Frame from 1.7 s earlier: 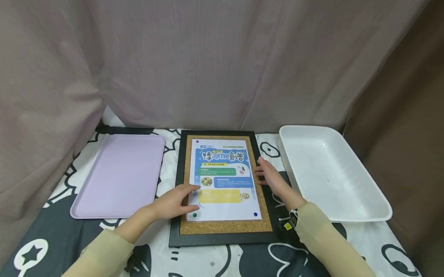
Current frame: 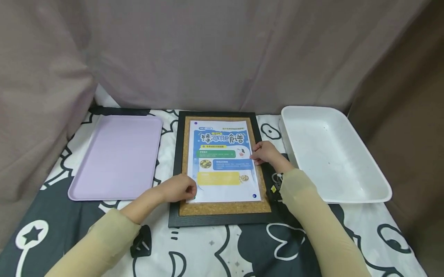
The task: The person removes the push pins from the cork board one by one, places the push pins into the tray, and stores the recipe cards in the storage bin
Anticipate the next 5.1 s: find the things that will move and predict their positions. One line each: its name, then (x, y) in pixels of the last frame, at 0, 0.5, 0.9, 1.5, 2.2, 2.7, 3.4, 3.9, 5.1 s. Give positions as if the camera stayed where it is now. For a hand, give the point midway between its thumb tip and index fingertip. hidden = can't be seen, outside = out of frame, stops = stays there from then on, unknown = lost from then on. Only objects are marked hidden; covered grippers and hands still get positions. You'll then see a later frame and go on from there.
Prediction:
left hand: (202, 197) (201, 197) (202, 198) (191, 171) (155, 135) (149, 132) (146, 139) (147, 139) (227, 152)

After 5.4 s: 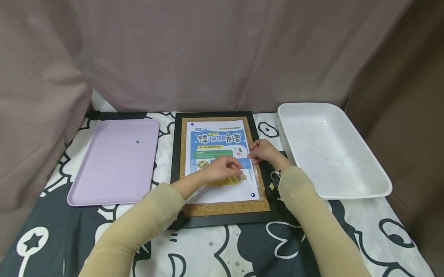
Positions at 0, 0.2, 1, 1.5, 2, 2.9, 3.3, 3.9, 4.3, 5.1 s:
left hand: (249, 171) (256, 181) (260, 194) (260, 195) (258, 194) (232, 167) (208, 155) (174, 146) (158, 147) (144, 149)

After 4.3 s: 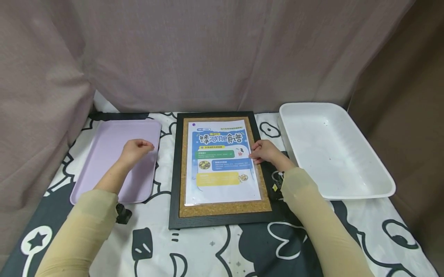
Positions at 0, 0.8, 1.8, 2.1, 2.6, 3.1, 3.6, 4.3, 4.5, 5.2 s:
left hand: (160, 147) (146, 149) (145, 142) (154, 126) (187, 118) (202, 124) (201, 126) (203, 129) (205, 130) (200, 129)

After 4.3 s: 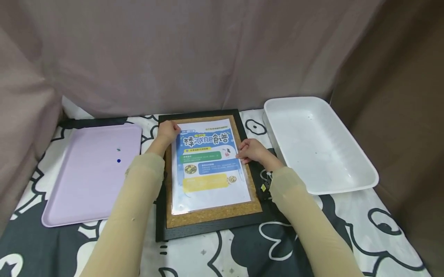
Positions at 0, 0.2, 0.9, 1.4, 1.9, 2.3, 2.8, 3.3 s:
left hand: (187, 131) (189, 132) (184, 132) (157, 135) (136, 142) (124, 153) (122, 160) (119, 160)

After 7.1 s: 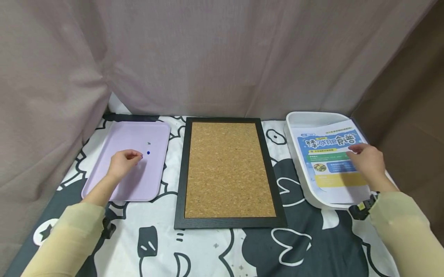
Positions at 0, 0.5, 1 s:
right hand: (356, 150) (345, 151) (343, 149)

